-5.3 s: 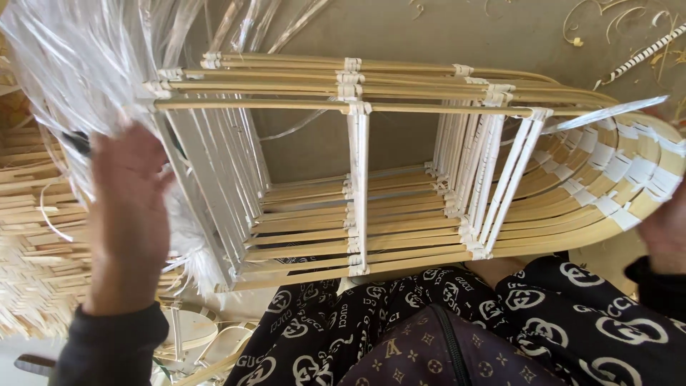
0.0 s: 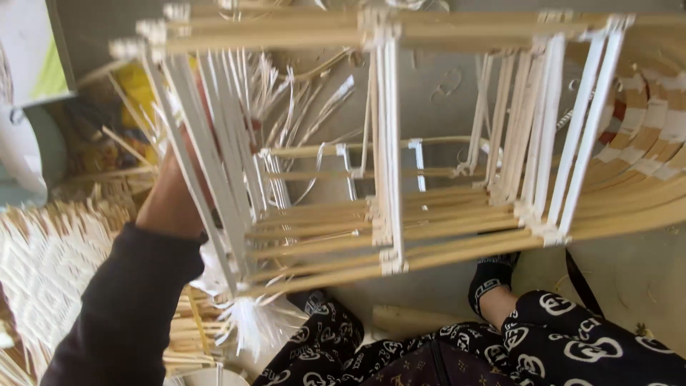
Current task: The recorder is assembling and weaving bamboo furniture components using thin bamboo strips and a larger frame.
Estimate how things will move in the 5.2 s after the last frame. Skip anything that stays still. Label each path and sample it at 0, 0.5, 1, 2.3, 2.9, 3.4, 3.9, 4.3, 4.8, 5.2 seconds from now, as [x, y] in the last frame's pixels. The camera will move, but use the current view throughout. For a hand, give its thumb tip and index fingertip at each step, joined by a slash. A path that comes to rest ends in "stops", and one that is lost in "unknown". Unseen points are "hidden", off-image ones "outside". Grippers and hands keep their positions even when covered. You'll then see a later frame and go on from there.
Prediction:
tall stack of U-shaped bamboo frames: [418, 145] outside [403, 172] [381, 194] [395, 189] [391, 191] [388, 190] [382, 197] [377, 192] [373, 191]
left hand: [247, 96]/[265, 93] outside [288, 58]/[303, 65] [240, 179]/[264, 181] [251, 186]/[270, 184] [248, 187]/[266, 191] [244, 185]/[265, 185] [243, 183]/[263, 190] [237, 182]/[263, 189] [230, 179]/[265, 183]

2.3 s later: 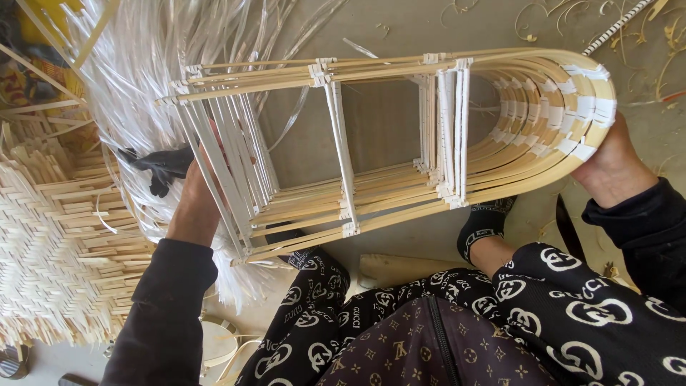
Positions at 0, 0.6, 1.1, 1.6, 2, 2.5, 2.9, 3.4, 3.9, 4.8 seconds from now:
tall stack of U-shaped bamboo frames: [381, 150] [394, 143] [389, 145] [387, 145] [380, 152] [376, 148] [372, 147] [365, 147] [368, 129] [380, 97]
left hand: [207, 133]/[237, 136] [221, 142]/[244, 139] [218, 144]/[240, 148] [213, 142]/[238, 141] [210, 138]/[235, 146] [202, 137]/[236, 145] [193, 134]/[238, 138] [135, 135]/[170, 135] [524, 144]/[540, 111] [519, 128]/[545, 105]

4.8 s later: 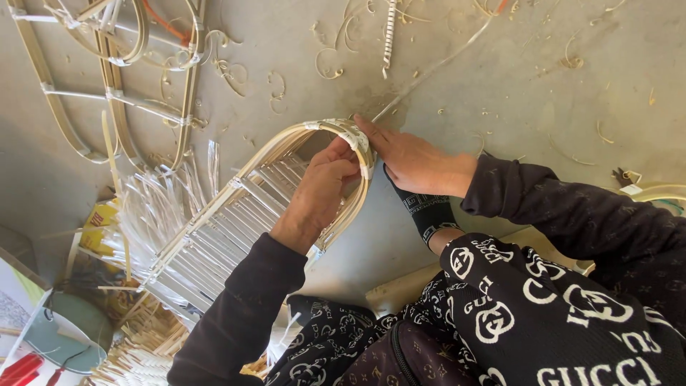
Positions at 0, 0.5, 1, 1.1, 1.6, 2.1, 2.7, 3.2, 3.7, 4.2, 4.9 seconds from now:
tall stack of U-shaped bamboo frames: [263, 209] [263, 223] [265, 225] [265, 226] [259, 233] [257, 229] [254, 229] [251, 229] [251, 233] [262, 230] [257, 229]
left hand: [358, 169]/[370, 132] [366, 176]/[351, 124] [370, 164]/[348, 124] [370, 165]/[352, 123] [365, 167]/[350, 126] [364, 171]/[360, 128] [365, 175]/[374, 139] [353, 187]/[375, 146] [355, 192]/[367, 147] [366, 191]/[358, 143] [356, 176]/[359, 130]
right hand: [388, 163]/[362, 112] [378, 163]/[347, 116] [362, 154]/[336, 128] [363, 156]/[338, 132] [362, 157]/[339, 137] [366, 153]/[338, 121] [367, 174]/[346, 122] [370, 173]/[342, 120] [369, 173]/[343, 119] [362, 183]/[340, 126] [373, 161]/[318, 131]

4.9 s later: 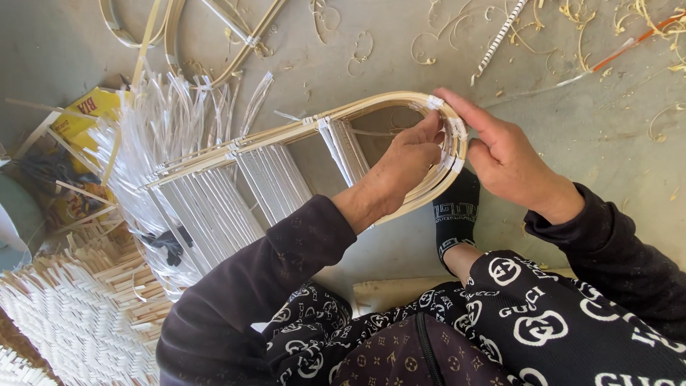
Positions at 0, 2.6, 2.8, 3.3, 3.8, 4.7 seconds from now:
pair of U-shaped bamboo frames: hidden hidden hidden [227, 265] [196, 325] [344, 173]
left hand: [440, 154]/[456, 110] [265, 252]/[266, 169] [241, 244]/[234, 156] outside outside [123, 246]/[157, 240]

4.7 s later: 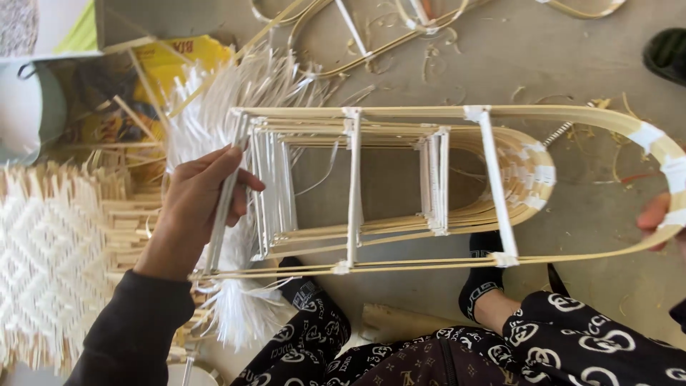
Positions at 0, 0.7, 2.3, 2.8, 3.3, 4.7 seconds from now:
left hand: [231, 147]/[251, 161] [250, 160]/[260, 161] [229, 188]/[230, 180] [282, 201]/[285, 196] [297, 178]/[288, 158] [266, 195]/[273, 185]
right hand: [649, 220]/[653, 233] [627, 188]/[619, 169] unknown

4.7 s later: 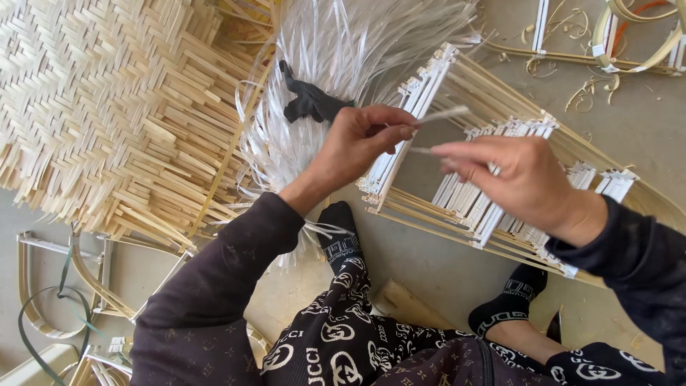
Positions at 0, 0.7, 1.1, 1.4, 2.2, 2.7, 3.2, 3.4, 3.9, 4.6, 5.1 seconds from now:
white plastic tying strip: [423, 131] [442, 136] [437, 126] [422, 123] [413, 145] [419, 154] [481, 129] [447, 98] [408, 121] [408, 126] [409, 126]
left hand: [407, 131]/[416, 125] [439, 131]/[446, 124] [429, 151]/[441, 137] [391, 130]/[398, 128] [369, 97]/[360, 117] [369, 104]/[360, 119] [462, 121]/[454, 138] [437, 108]/[436, 122] [389, 143]/[393, 123] [394, 152]/[396, 123] [394, 149]/[395, 121]
right hand: [451, 167]/[432, 154] [440, 147]/[429, 128] [444, 133]/[433, 136] [459, 114]/[453, 120] [488, 123]/[495, 149] [505, 139]/[511, 160] [515, 131]/[491, 132] [453, 123]/[449, 101] [407, 142]/[411, 120] [396, 161]/[402, 129] [394, 158]/[393, 135]

